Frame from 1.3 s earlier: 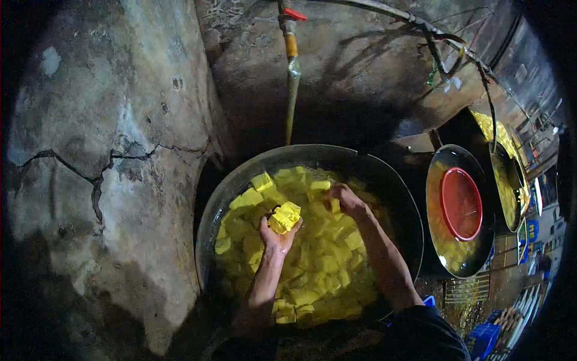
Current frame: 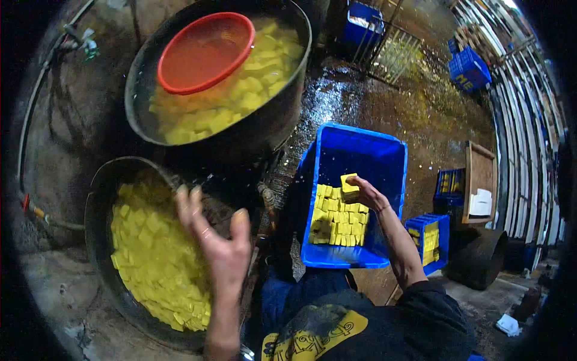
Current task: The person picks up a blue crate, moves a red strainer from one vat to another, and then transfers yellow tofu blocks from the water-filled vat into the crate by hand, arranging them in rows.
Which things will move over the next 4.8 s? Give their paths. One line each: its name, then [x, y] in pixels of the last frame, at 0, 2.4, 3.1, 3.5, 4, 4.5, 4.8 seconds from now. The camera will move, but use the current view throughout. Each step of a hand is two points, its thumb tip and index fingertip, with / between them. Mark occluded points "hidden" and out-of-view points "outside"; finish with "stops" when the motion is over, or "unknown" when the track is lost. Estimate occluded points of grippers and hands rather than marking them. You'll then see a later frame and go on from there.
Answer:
stack of yellow tofu blocks: hidden [169, 219] [141, 239] [142, 255] [133, 271] [128, 276] [125, 262]
left hand: [241, 211]/[198, 187] [169, 230]/[167, 217] [144, 235]/[146, 227] [132, 258]/[130, 247] [129, 281]/[124, 268] [125, 282]/[120, 273] [124, 263]/[123, 253]
right hand: [352, 174]/[344, 179] [142, 190]/[137, 180] [126, 247]/[124, 236] [125, 239]/[125, 231] [126, 224]/[124, 218] [127, 234]/[122, 225] [119, 270]/[116, 256]

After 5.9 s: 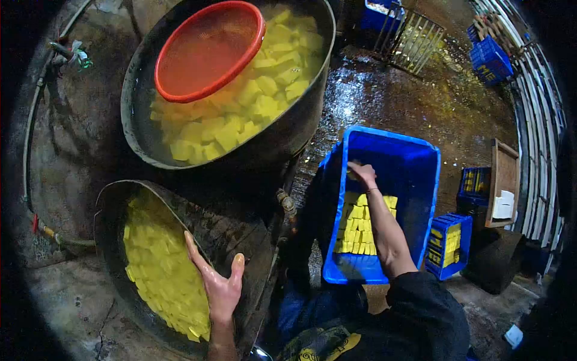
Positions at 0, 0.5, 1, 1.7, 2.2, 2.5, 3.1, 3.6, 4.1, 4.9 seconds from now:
stack of yellow tofu blocks: hidden hidden hidden hidden [166, 261] [161, 262] [157, 265] [145, 294] [145, 294] [137, 293]
left hand: [237, 256]/[189, 232] [226, 262]/[190, 242] [187, 279]/[176, 271] [176, 268]/[171, 256] [166, 265]/[161, 256] [150, 264]/[154, 253] [144, 274]/[142, 262] [141, 300]/[133, 288] [144, 304]/[135, 291] [135, 286]/[130, 277]
right hand: [348, 165]/[355, 172] [349, 181]/[357, 177] [180, 274]/[163, 264] [154, 229]/[150, 215] [151, 217]/[155, 207] [124, 254]/[127, 244] [148, 256]/[144, 243] [135, 240]/[135, 234] [143, 245]/[144, 237] [128, 301]/[126, 291]

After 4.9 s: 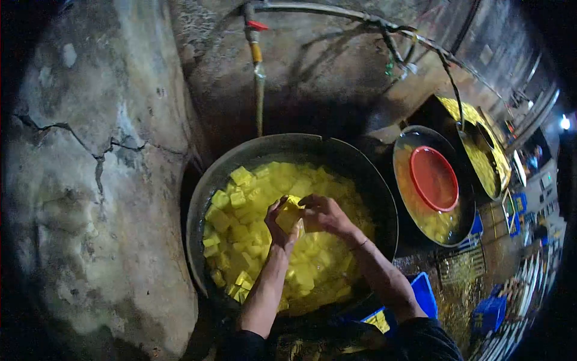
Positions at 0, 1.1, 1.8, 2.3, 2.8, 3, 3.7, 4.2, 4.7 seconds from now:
stack of yellow tofu blocks: [290, 214] [407, 307] hidden hidden hidden hidden hidden hidden hidden
stack of yellow tofu blocks: hidden hidden hidden hidden [301, 241] [305, 213] [286, 220] [293, 211] [259, 213]
left hand: [274, 201]/[285, 194] [413, 278]/[424, 251] [407, 261]/[405, 233] [307, 284]/[309, 275] [301, 247]/[301, 233] [304, 222]/[304, 210] [292, 223]/[289, 212] [278, 199]/[288, 197] [243, 206]/[257, 198]
right hand: [304, 213]/[302, 205] [414, 304]/[407, 303] [387, 314]/[384, 317] [372, 267]/[372, 254] [328, 250]/[327, 244] [333, 226]/[326, 215] [302, 199]/[303, 193] [302, 204]/[299, 198] [265, 201]/[262, 188]

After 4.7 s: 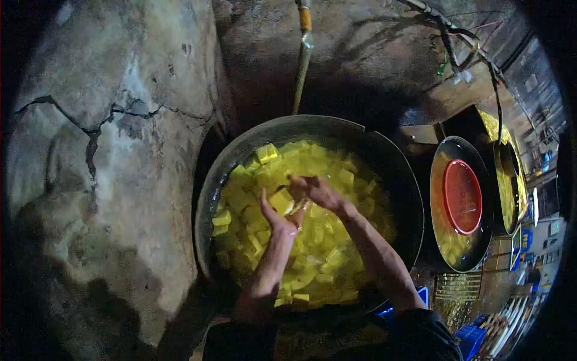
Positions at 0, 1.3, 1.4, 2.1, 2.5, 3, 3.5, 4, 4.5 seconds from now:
stack of yellow tofu blocks: [282, 200] [300, 208] [318, 212] [441, 323] hidden hidden hidden hidden hidden
left hand: [265, 190]/[282, 183] [283, 193]/[297, 187] [305, 196]/[319, 193] [453, 306]/[454, 287] [415, 292]/[433, 267] [424, 291]/[429, 261] [306, 263]/[311, 255] [303, 222]/[316, 217] [307, 204]/[310, 199]
right hand: [292, 189]/[290, 172] [308, 222]/[311, 209] [322, 224]/[327, 210] [444, 327]/[444, 313] [387, 292]/[384, 291] [380, 298]/[382, 300] [351, 263]/[354, 250] [347, 232]/[340, 227] [339, 166]/[341, 163]

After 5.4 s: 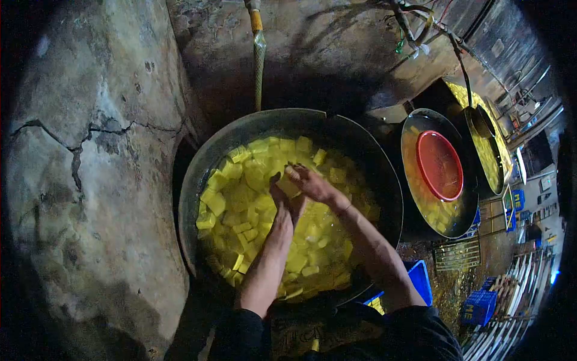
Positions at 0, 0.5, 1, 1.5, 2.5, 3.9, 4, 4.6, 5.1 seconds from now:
stack of yellow tofu blocks: [289, 185] [245, 175] [221, 178] [225, 184] [433, 263] hidden hidden hidden hidden
stack of yellow tofu blocks: hidden hidden hidden hidden hidden hidden hidden [306, 235] [296, 209]
left hand: [275, 172]/[287, 165] [228, 169]/[238, 158] [204, 175]/[214, 162] [208, 184]/[218, 171] [431, 232]/[435, 234] [320, 265]/[319, 255] [313, 271]/[313, 263] [303, 243]/[310, 226] [279, 182]/[284, 177]
right hand: [290, 174]/[293, 165] [300, 216]/[302, 205] [274, 200]/[269, 187] [267, 171]/[267, 165] [433, 276]/[436, 239] [416, 275]/[418, 267] [392, 277]/[395, 263] [326, 242]/[324, 231] [312, 162]/[314, 153]

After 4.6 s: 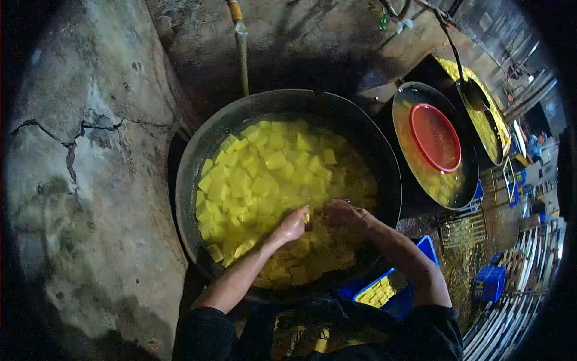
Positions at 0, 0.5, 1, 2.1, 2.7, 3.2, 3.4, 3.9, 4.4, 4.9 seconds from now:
stack of yellow tofu blocks: [306, 216] [292, 190] [279, 165] [240, 176] [239, 179] [312, 178] [375, 195] [427, 268] hidden hidden
left hand: [302, 224]/[308, 206] [274, 166]/[278, 161] [276, 157]/[279, 154] [221, 175]/[234, 164] [221, 172]/[231, 165] [297, 160]/[308, 159] [363, 169]/[377, 170] [441, 235]/[448, 211] [412, 230]/[422, 201] [347, 223]/[339, 210]
right hand: [326, 221]/[323, 211] [305, 143]/[307, 134] [316, 144]/[308, 139] [270, 140]/[269, 129] [257, 147]/[252, 142] [323, 180]/[325, 159] [379, 205]/[390, 164] [432, 268]/[428, 262] [380, 248]/[381, 251] [428, 240]/[432, 242]

